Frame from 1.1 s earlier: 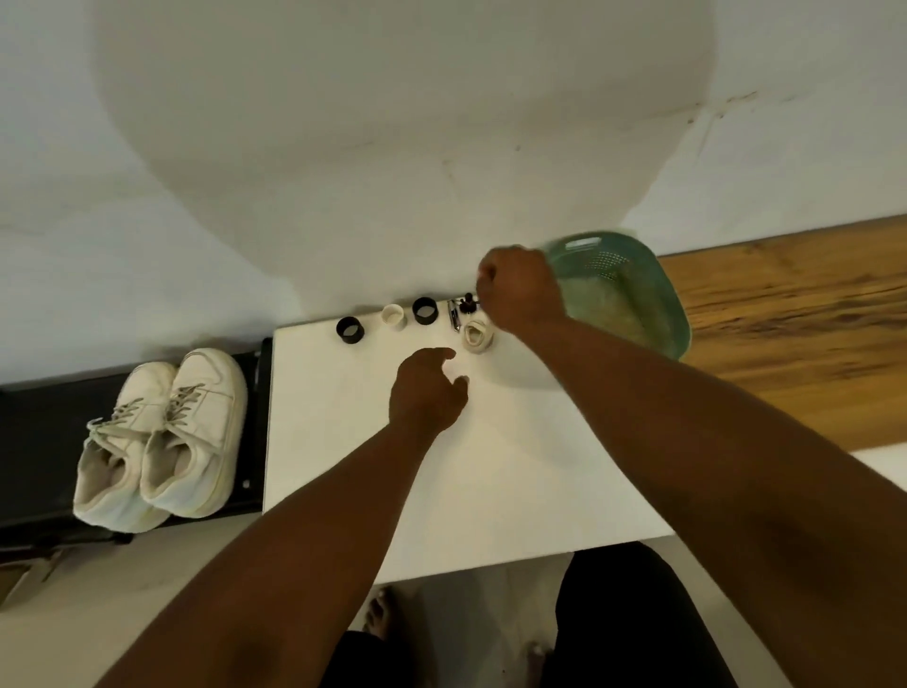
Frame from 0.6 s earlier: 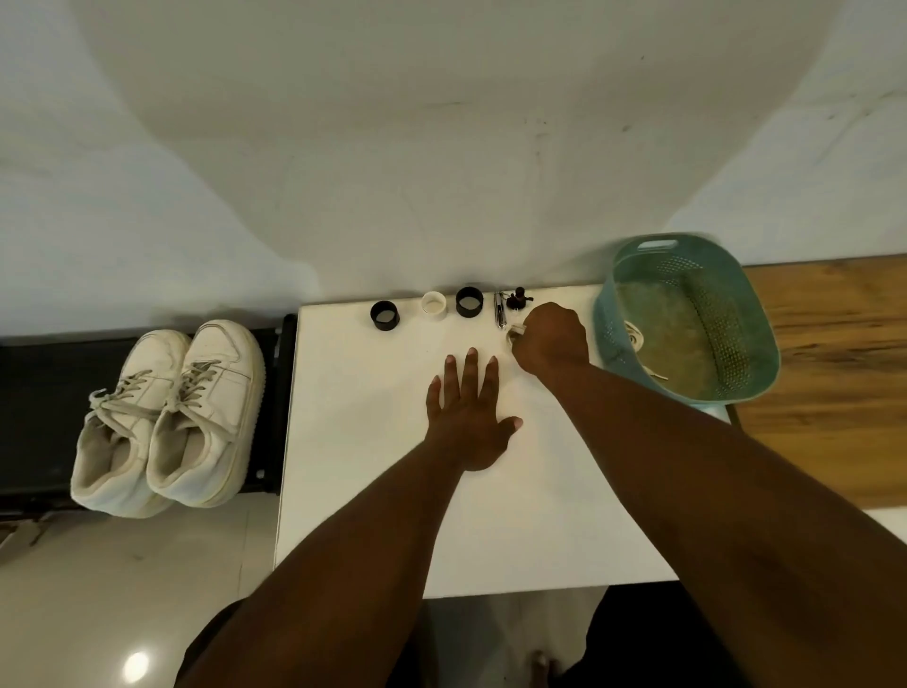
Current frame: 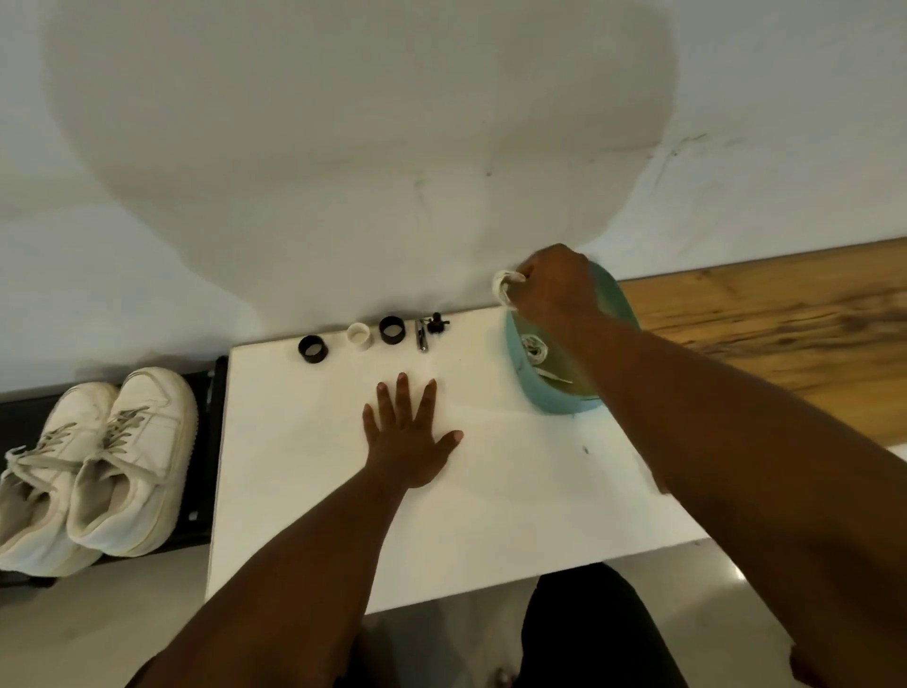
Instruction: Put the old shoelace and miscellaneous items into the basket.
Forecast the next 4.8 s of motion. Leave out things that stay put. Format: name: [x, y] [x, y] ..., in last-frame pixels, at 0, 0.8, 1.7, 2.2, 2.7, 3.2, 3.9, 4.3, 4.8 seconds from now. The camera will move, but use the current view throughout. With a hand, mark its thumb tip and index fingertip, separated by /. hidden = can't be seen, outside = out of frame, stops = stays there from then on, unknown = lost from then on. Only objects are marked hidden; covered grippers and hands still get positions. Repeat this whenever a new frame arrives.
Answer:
coiled white shoelace: [506, 288] hidden hidden hidden hidden [556, 332] stops
white plastic ring: [359, 335] [359, 335] [400, 305] hidden hidden hidden [565, 387] stops
black plastic ring: [393, 329] [393, 329] [433, 280] [595, 362] [590, 369] [586, 376] stops
black plastic ring: [313, 348] [313, 348] [313, 348] [313, 348] [313, 348] [336, 344] [371, 339] [539, 279] [532, 301]
metal nail clipper: [421, 335] [421, 335] [421, 335] [421, 335] [421, 335] [417, 332] [412, 328] [566, 272] [573, 296]
left hand: [458, 431]/[429, 380] [455, 425]/[430, 380] [415, 312]/[392, 287] [585, 360]/[565, 350] [575, 368]/[562, 361] [342, 353]/[326, 329] [378, 345]/[368, 341] [544, 288]/[529, 288] [547, 290]/[543, 291]
right hand: [518, 282]/[527, 297] [507, 264]/[513, 268] [433, 297]/[445, 274] [593, 361]/[599, 349] [575, 363]/[582, 351] [421, 342]/[414, 335] [434, 340]/[425, 315] [583, 293]/[581, 279] [571, 325]/[574, 312]

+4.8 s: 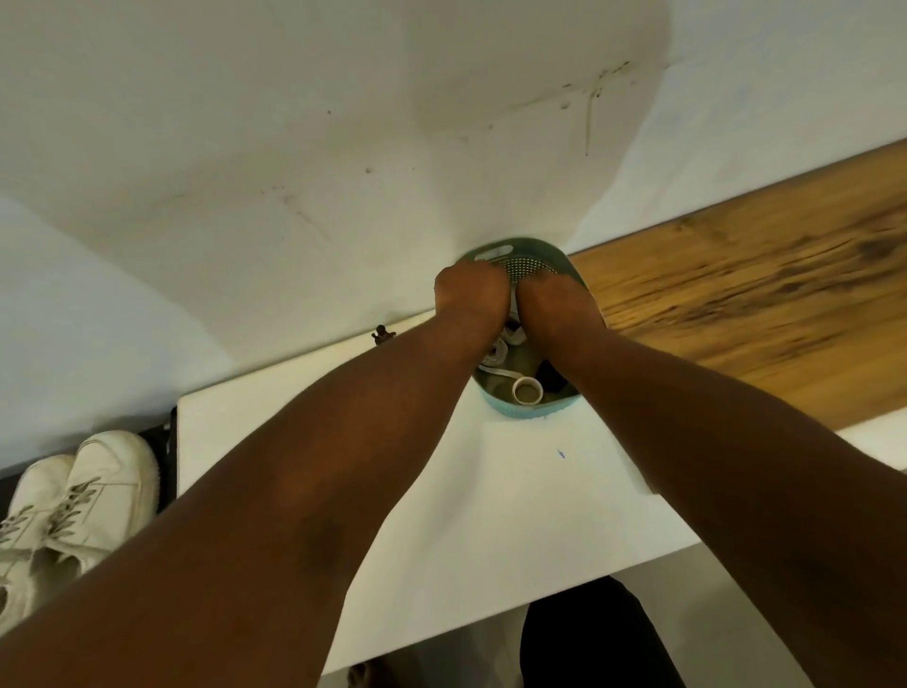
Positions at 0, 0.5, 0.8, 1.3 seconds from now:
black plastic ring: [469, 301] [473, 319] stops
metal nail clipper: [516, 287] [533, 306] [541, 316] [541, 316]
left hand: [489, 283]/[488, 283] [409, 288]/[418, 275] [348, 382]/[329, 359] [412, 452]/[353, 377]
right hand: [525, 317]/[529, 300] [516, 274]/[510, 260] [383, 326]/[382, 315] [376, 348]/[372, 344]

